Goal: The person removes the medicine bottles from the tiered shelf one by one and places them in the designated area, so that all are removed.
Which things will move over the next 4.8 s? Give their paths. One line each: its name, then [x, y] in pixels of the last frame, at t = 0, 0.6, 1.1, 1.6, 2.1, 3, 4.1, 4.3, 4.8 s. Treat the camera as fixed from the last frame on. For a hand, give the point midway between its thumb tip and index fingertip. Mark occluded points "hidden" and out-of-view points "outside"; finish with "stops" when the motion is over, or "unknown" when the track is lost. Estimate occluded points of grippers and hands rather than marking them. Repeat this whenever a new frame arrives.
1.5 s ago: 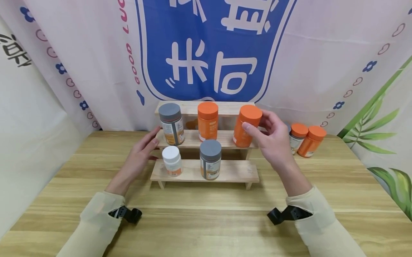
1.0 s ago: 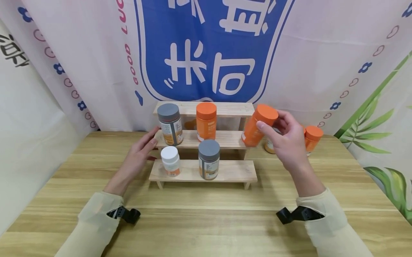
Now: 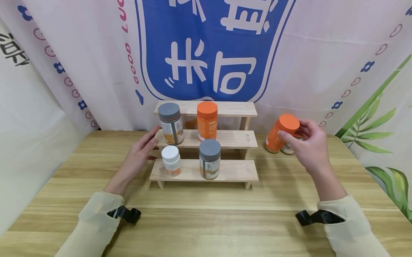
orange bottle with orange cap: [282, 133] [283, 143] [282, 148] stops
right hand: [279, 126] [280, 136] [280, 140] [279, 141] [280, 143] [272, 128] [205, 109] [201, 110] [200, 113]

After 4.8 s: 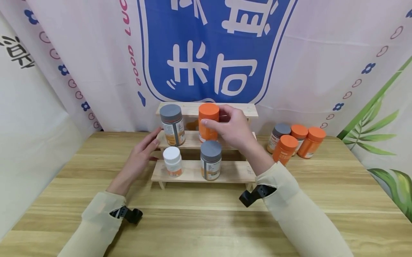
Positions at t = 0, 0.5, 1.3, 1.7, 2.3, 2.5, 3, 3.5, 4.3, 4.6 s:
orange bottle with orange cap: [209, 122] [221, 119] [256, 116] [275, 118] [300, 122] [306, 122] [317, 126] [318, 134] [307, 147] [304, 151]
right hand: [201, 114] [215, 108] [250, 105] [271, 107] [297, 112] [303, 113] [312, 117] [312, 125] [303, 140] [301, 143]

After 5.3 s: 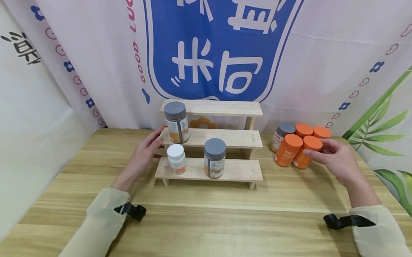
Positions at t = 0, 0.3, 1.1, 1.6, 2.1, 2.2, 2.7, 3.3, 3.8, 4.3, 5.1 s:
labeled bottle with gray cap: [177, 122] [177, 122] [177, 122] [177, 122] [177, 122] [177, 122] [177, 122] [177, 122] [177, 123] [177, 123] [195, 116]
right hand: [301, 146] [302, 144] [307, 126] [274, 118] [236, 112] [231, 111] [206, 103] [181, 102] [172, 107] [169, 114] [187, 108]

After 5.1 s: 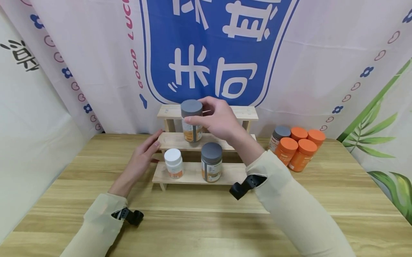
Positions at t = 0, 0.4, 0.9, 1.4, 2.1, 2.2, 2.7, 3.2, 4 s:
labeled bottle with gray cap: [192, 121] [212, 117] [238, 115] [262, 119] [297, 127] [302, 127] [322, 128] [338, 131] [330, 149]
right hand: [183, 112] [203, 107] [231, 105] [254, 107] [292, 116] [296, 117] [319, 118] [335, 121] [326, 141]

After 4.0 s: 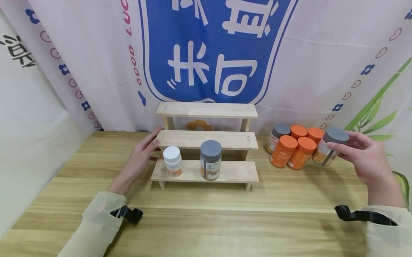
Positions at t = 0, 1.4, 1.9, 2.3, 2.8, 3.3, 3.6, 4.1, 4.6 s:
labeled bottle with gray cap: [330, 147] [317, 154] stops
right hand: [326, 140] [315, 150] [318, 138] [315, 128] [280, 130] [251, 137] [236, 143] [211, 147] [201, 150]

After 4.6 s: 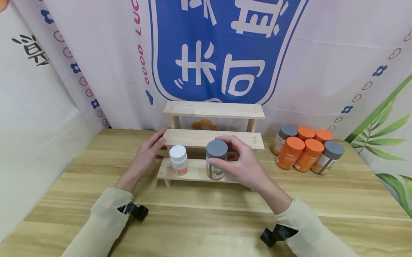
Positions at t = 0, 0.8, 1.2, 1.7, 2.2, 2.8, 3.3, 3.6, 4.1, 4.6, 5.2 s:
labeled bottle with gray cap: [216, 160] [220, 159] [230, 155] [247, 151] [262, 151] [279, 154] [289, 163] [294, 168] [296, 170] stops
right hand: [207, 150] [213, 151] [223, 147] [241, 143] [258, 143] [275, 146] [285, 155] [289, 158] [291, 161] [294, 161] [293, 158]

